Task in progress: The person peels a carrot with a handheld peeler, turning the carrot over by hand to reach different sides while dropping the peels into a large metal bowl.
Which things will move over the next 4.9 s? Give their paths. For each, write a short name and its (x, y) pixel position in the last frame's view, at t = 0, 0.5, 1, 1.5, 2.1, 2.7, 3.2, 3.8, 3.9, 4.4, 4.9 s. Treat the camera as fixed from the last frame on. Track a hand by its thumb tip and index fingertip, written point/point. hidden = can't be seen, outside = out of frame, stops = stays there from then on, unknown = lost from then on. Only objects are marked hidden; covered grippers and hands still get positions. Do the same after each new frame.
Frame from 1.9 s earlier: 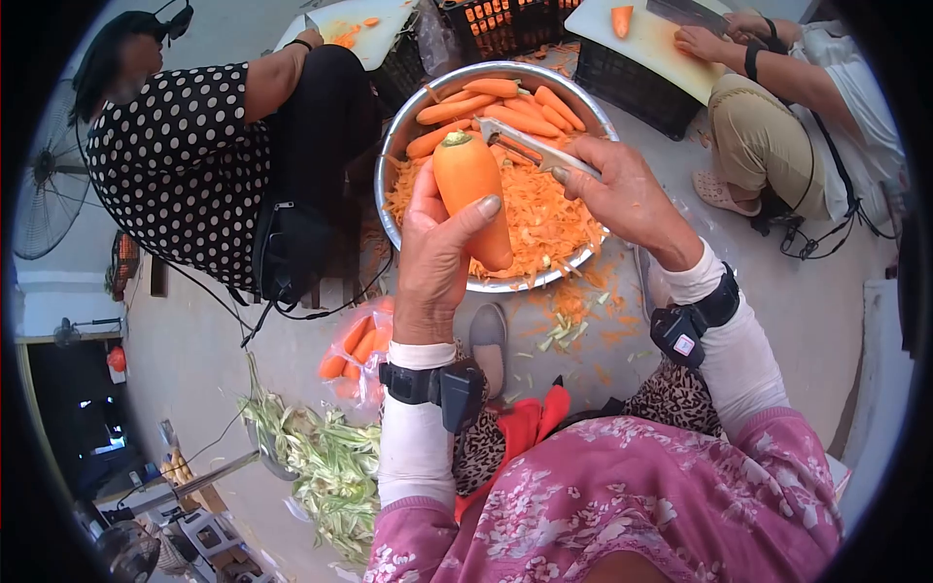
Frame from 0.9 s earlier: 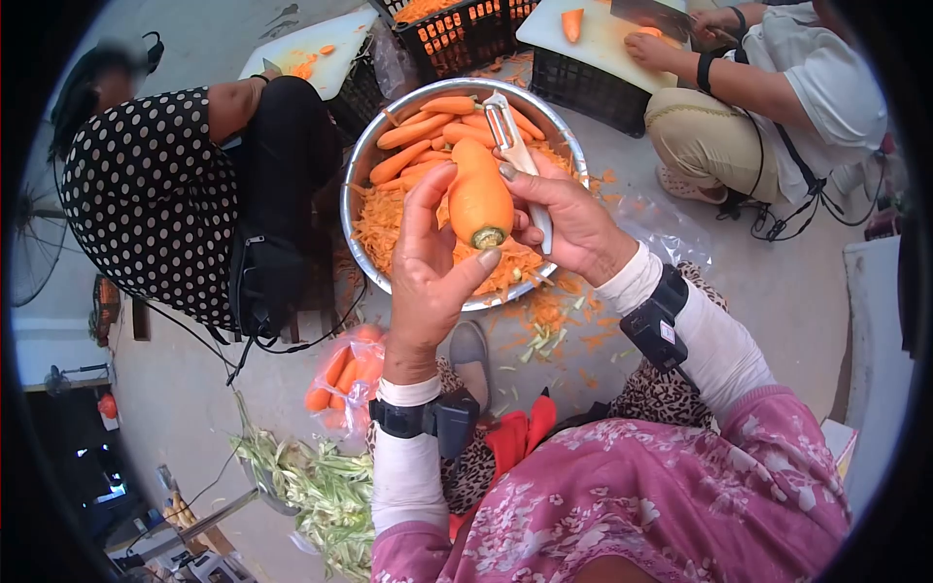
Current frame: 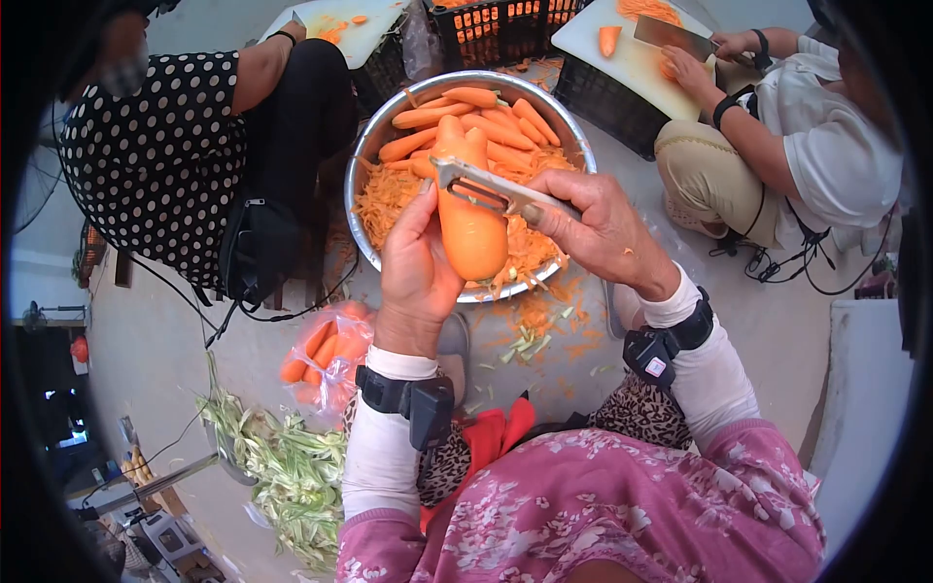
large forked carrot: (469, 204) (467, 216) (462, 218) (462, 228) (450, 210) (472, 223) (479, 225) (477, 226) (480, 224) (466, 227) (478, 229)
metal vegetable peeler: (503, 191) (493, 204) (545, 132) (515, 166) (499, 211) (575, 119) (560, 131) (534, 158) (534, 157) (505, 202) (572, 127)
left hand: (425, 185)/(461, 166) (432, 193)/(460, 169) (422, 191)/(470, 175) (425, 190)/(460, 177) (407, 180)/(459, 170) (442, 189)/(485, 183) (451, 191)/(484, 182) (447, 190)/(470, 172) (450, 190)/(474, 176) (418, 188)/(478, 182) (439, 196)/(497, 190)
right hand: (531, 216)/(529, 210) (526, 225)/(533, 214) (555, 166)/(562, 169) (540, 189)/(547, 182) (522, 236)/(520, 220) (580, 148)/(581, 146) (566, 159)/(571, 151) (554, 185)/(557, 175) (560, 177)/(562, 166) (537, 214)/(542, 207) (578, 153)/(580, 150)

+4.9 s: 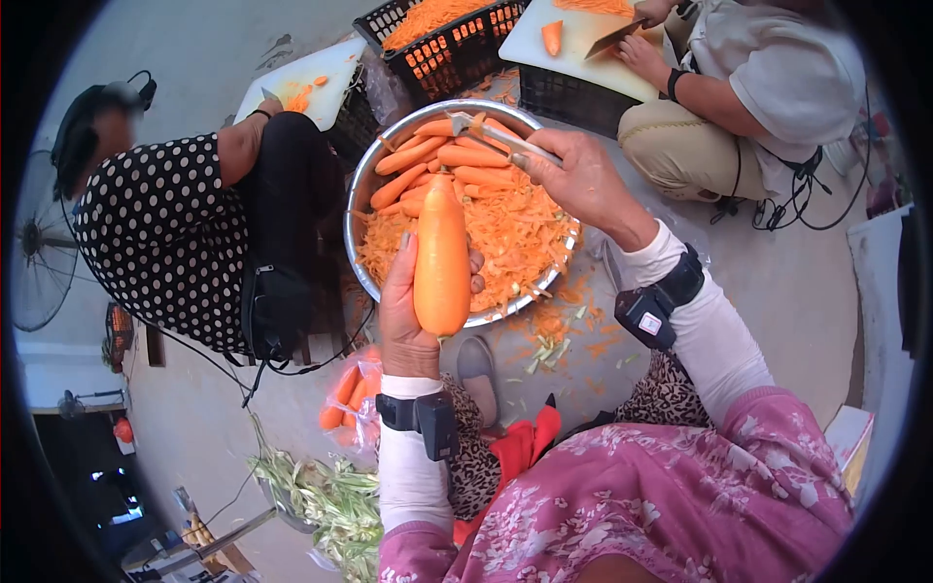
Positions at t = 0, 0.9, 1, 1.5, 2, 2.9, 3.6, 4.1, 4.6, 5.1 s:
large forked carrot: (442, 257) (451, 257) (463, 264) (442, 255) (435, 253) (433, 256) (440, 250) (441, 248) (436, 264) (437, 250)
metal vegetable peeler: (509, 140) (476, 173) (502, 157) (461, 216) (475, 172) (467, 189) (460, 223) (480, 171) (462, 195) (465, 206)
left hand: (401, 236)/(450, 218) (451, 265)/(455, 216) (459, 273)/(459, 215) (428, 253)/(447, 214) (423, 253)/(438, 212) (410, 246)/(438, 218) (436, 251)/(441, 214) (411, 241)/(437, 204) (399, 246)/(438, 210) (405, 234)/(438, 207)
right hand: (519, 163)/(524, 159) (507, 198)/(513, 185) (515, 174)/(523, 163) (490, 224)/(494, 217) (492, 197)/(494, 193) (487, 209)/(498, 205) (493, 233)/(491, 220) (499, 192)/(505, 188) (487, 211)/(492, 202) (502, 206)/(501, 195)

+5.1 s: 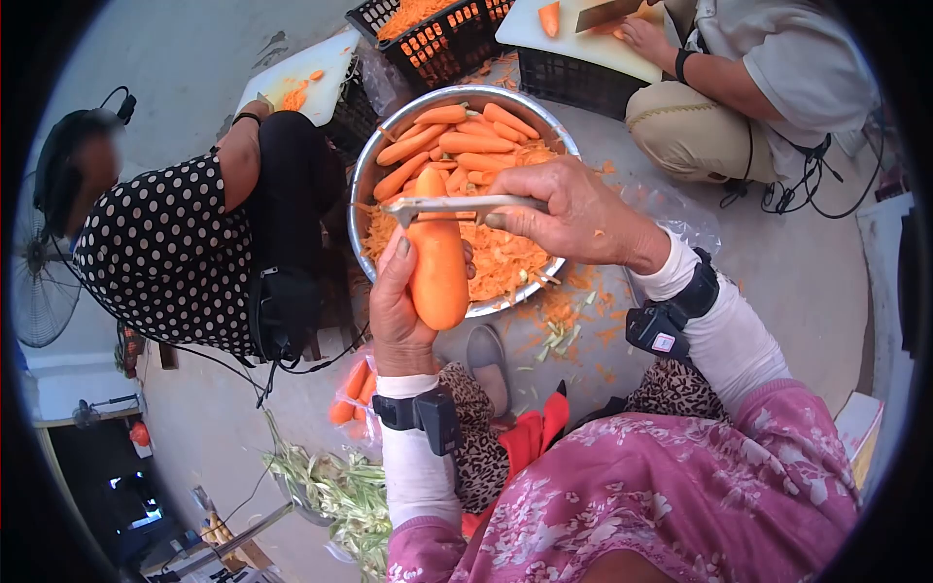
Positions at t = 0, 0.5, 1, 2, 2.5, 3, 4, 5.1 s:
large forked carrot: (436, 252) (384, 247) (441, 259) (432, 259) (437, 258) (433, 267) (425, 256) (433, 255)
metal vegetable peeler: (462, 206) (524, 90) (452, 189) (444, 233) (456, 222) (455, 217) (454, 210) (475, 172)
left hand: (401, 240)/(435, 205) (337, 240)/(379, 206) (395, 246)/(442, 211) (385, 241)/(423, 220) (390, 239)/(437, 220) (371, 247)/(437, 216) (377, 236)/(404, 209) (392, 236)/(410, 210)
right hand: (501, 205)/(500, 193) (537, 120)/(542, 124) (480, 208)/(483, 197) (476, 245)/(479, 229) (490, 223)/(499, 216) (486, 229)/(488, 217) (481, 234)/(487, 225) (497, 196)/(505, 183)

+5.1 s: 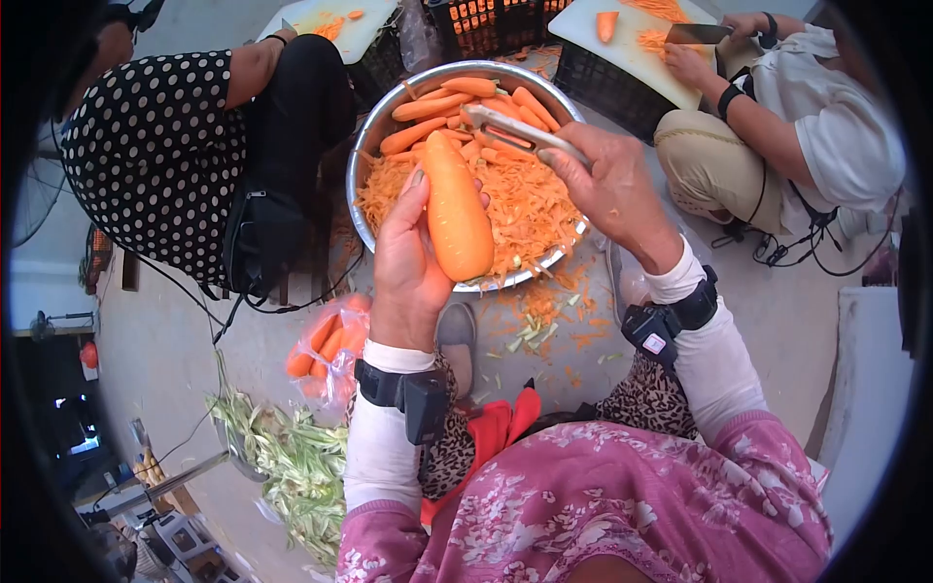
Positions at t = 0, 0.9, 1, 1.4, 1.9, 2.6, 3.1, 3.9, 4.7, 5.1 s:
large forked carrot: (455, 208) (468, 209) (465, 200) (491, 194) (526, 200) (574, 270) (538, 328) (519, 290) (434, 282) (444, 280)
metal vegetable peeler: (526, 134) (476, 183) (479, 176) (524, 177) (550, 170) (604, 234) (563, 295) (554, 263) (482, 277) (497, 232)
left hand: (418, 176)/(441, 156) (438, 182)/(433, 157) (437, 182)/(432, 157) (438, 183)/(462, 165) (492, 195)/(540, 202) (570, 290)/(577, 275) (536, 337)/(556, 321) (514, 279)/(534, 268) (397, 263)/(419, 244) (419, 258)/(438, 242)
right hand: (544, 163)/(552, 153) (476, 235)/(484, 193) (479, 231)/(491, 184) (518, 209)/(504, 184) (574, 221)/(554, 190) (624, 276)/(593, 262) (578, 322)/(555, 309) (550, 318)/(545, 275) (496, 302)/(487, 294) (520, 264)/(506, 243)

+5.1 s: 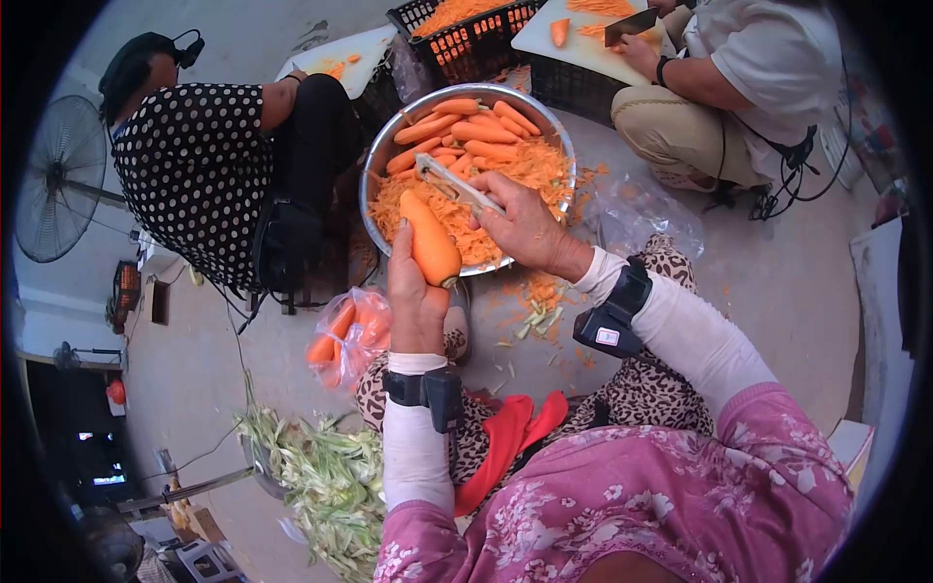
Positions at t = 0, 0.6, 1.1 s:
metal vegetable peeler: (461, 185) (465, 206) (480, 181)
right hand: (483, 208)/(471, 195) (484, 233)/(477, 226) (498, 207)/(491, 197)

